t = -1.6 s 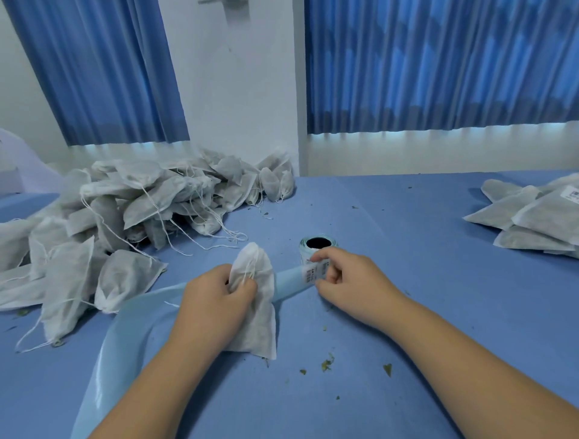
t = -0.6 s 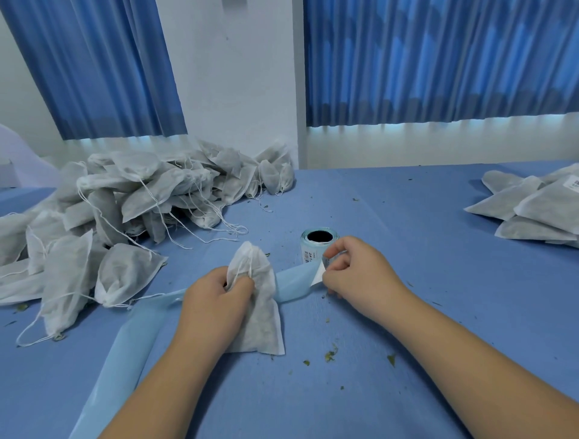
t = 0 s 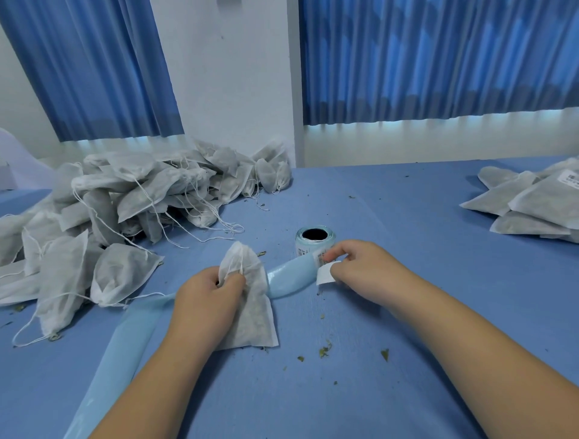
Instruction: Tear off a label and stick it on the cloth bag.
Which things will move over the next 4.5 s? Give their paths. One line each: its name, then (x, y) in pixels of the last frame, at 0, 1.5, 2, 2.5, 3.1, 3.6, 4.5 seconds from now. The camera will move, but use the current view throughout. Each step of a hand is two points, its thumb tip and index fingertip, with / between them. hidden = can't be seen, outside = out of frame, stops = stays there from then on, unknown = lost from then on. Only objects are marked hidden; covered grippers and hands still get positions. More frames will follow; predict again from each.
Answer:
white cloth bag: (248, 299) (356, 283) (355, 286) (351, 281) (350, 269) (368, 278) (367, 278)
white barcode label: (327, 273) (366, 215) (365, 242) (363, 248) (356, 240) (378, 246) (374, 244)
left hand: (230, 274)/(221, 291) (364, 262)/(372, 264) (367, 260)/(371, 267) (365, 260)/(362, 263) (361, 222)/(374, 236) (376, 220)/(384, 244) (369, 226)/(380, 248)
right hand: (333, 268)/(320, 262) (373, 221)/(363, 213) (390, 242)/(371, 238) (383, 252)/(362, 250) (383, 252)/(353, 234) (367, 246)/(366, 247) (362, 247)/(365, 250)

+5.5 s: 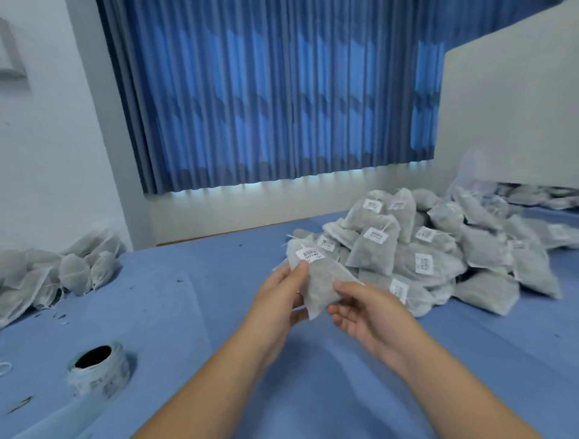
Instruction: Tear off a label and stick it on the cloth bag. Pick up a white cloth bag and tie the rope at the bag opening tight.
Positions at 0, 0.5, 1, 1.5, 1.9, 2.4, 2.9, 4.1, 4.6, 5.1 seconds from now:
white cloth bag: (319, 276) (448, 188) hidden hidden hidden hidden hidden hidden hidden hidden
white barcode label: (309, 254) (457, 175) hidden hidden hidden hidden hidden hidden hidden hidden
white cloth bag: outside outside outside outside outside outside (46, 286) (160, 340) (169, 366) (168, 382)
label roll with blue backing strip: (99, 369) (99, 369) (99, 369) (99, 369) (75, 374) (70, 375) (80, 369) stops
left hand: (304, 263)/(318, 266) (378, 245)/(383, 243) (263, 263)/(274, 259) (29, 346)/(47, 341) outside outside (26, 292)/(36, 256) (148, 333)/(160, 309) (187, 362)/(204, 309) (187, 341)/(196, 333)
right hand: (329, 288)/(328, 288) (456, 212)/(456, 213) (301, 264)/(298, 264) (88, 332)/(80, 326) (61, 371)/(60, 369) (53, 373)/(59, 367) (134, 289)/(125, 284) (194, 321)/(188, 340) (190, 337)/(188, 350) (215, 311)/(211, 323)

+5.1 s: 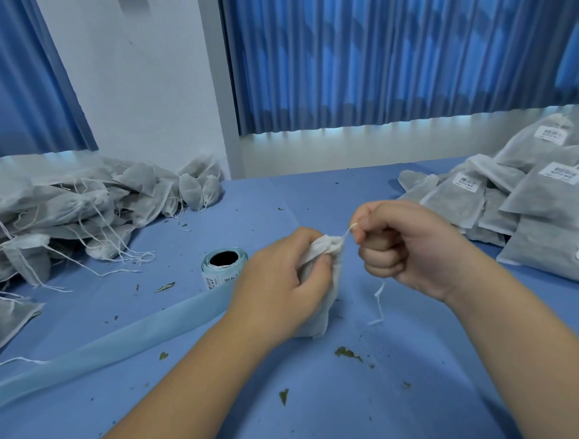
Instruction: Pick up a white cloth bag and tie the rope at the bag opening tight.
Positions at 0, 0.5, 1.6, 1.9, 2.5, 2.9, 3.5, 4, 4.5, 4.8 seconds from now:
white cloth bag: (321, 291) (299, 310) (241, 363) (247, 352) (254, 351) (251, 353) (256, 363) (260, 368) (257, 357) (261, 358)
left hand: (332, 255)/(336, 250) (288, 249)/(324, 239) (317, 261)/(325, 286) (300, 259)/(297, 268) (298, 258)/(296, 269) (300, 259)/(299, 272) (306, 272)/(303, 283) (307, 275)/(310, 283) (310, 266)/(304, 273) (306, 263)/(307, 271)
right hand: (364, 228)/(365, 239) (349, 228)/(348, 242) (328, 238)/(325, 258) (307, 260)/(308, 277) (307, 253)/(307, 265) (306, 253)/(307, 269) (311, 266)/(309, 276) (319, 271)/(314, 280) (312, 264)/(315, 264) (305, 265)/(312, 259)

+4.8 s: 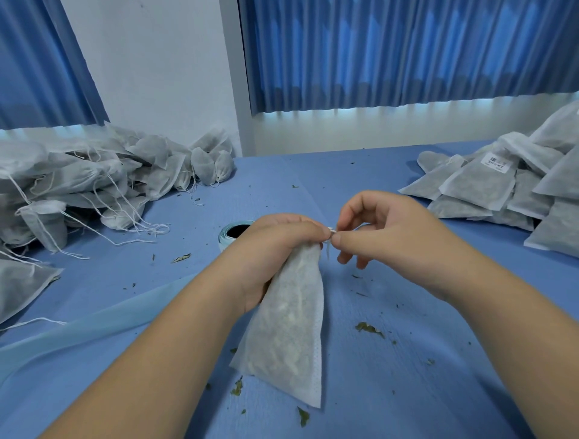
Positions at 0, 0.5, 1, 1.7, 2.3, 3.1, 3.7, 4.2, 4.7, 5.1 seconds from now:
left hand: (330, 236)/(331, 244) (338, 237)/(329, 248) (331, 231)/(333, 240) (335, 236)/(332, 249) (332, 238)/(327, 254) (326, 230)/(326, 244) (333, 236)/(330, 247) (332, 231)/(327, 245) (327, 224)/(324, 240) (320, 219)/(315, 234)
right hand: (329, 238)/(337, 232) (339, 239)/(329, 239) (339, 242)/(329, 247) (337, 238)/(328, 229) (329, 234)/(333, 232) (328, 235)/(326, 246) (341, 231)/(348, 246) (345, 212)/(359, 214) (347, 210)/(365, 219) (365, 218)/(372, 226)

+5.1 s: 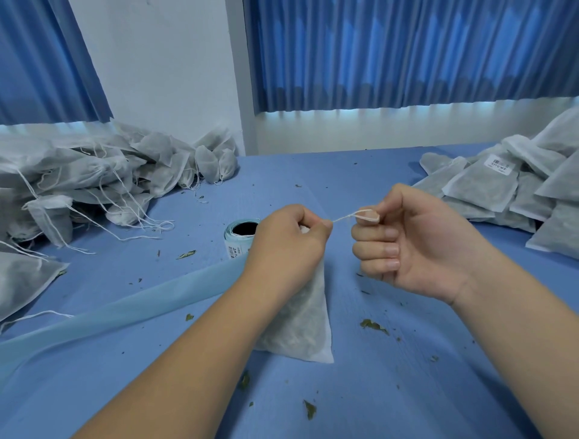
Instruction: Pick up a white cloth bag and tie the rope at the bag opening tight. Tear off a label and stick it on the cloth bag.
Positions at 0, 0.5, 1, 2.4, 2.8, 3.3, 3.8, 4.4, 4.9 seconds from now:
white cloth bag: (300, 315) (304, 318) (329, 308) (210, 286) (208, 298) (209, 307) stops
label roll with blue backing strip: (242, 238) (242, 238) (242, 238) (242, 238) (238, 241) (234, 244) (234, 247) stops
left hand: (326, 217)/(321, 231) (339, 222)/(335, 235) (356, 267)/(349, 283) (191, 266)/(199, 273) (184, 275)/(184, 283) (190, 278)/(183, 286) stops
right hand: (372, 216)/(379, 224) (368, 210)/(406, 212) (399, 172)/(424, 185) (290, 256)/(282, 256) (250, 268)/(233, 243) (249, 276)/(242, 265) (250, 273)/(251, 274) (259, 269)/(251, 272) (260, 276)/(255, 278)

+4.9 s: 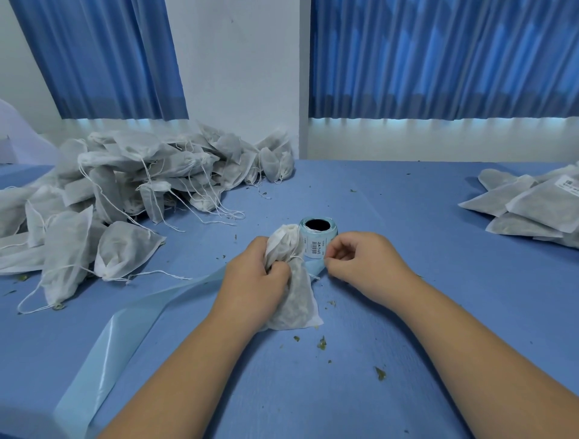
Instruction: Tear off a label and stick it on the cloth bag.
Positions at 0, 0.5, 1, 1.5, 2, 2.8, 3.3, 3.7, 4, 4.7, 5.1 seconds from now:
white cloth bag: (293, 283) (292, 283) (290, 282) (283, 281) (281, 281) (320, 272) (299, 263) (383, 257) (392, 272) (385, 274) (383, 268)
white barcode label: hidden hidden hidden (328, 260) (338, 269) (387, 238) (384, 240) (435, 190) (402, 209) (396, 236) (391, 241)
label roll with blue backing strip: (318, 237) (317, 237) (317, 237) (317, 237) (317, 237) (342, 224) stops
left hand: (275, 257)/(271, 265) (271, 257)/(272, 262) (268, 256)/(268, 261) (261, 255)/(256, 264) (258, 254)/(258, 262) (304, 253)/(314, 239) (283, 240)/(293, 235) (381, 235)/(381, 225) (394, 246)/(393, 234) (391, 250)/(385, 226) (390, 232)/(385, 227)
right hand: (329, 264)/(327, 265) (333, 262)/(324, 255) (331, 264)/(319, 249) (340, 260)/(336, 247) (347, 276)/(334, 259) (403, 256)/(382, 244) (394, 258)/(382, 247) (433, 220)/(429, 200) (407, 229)/(403, 213) (407, 236)/(393, 234) (413, 243)/(382, 237)

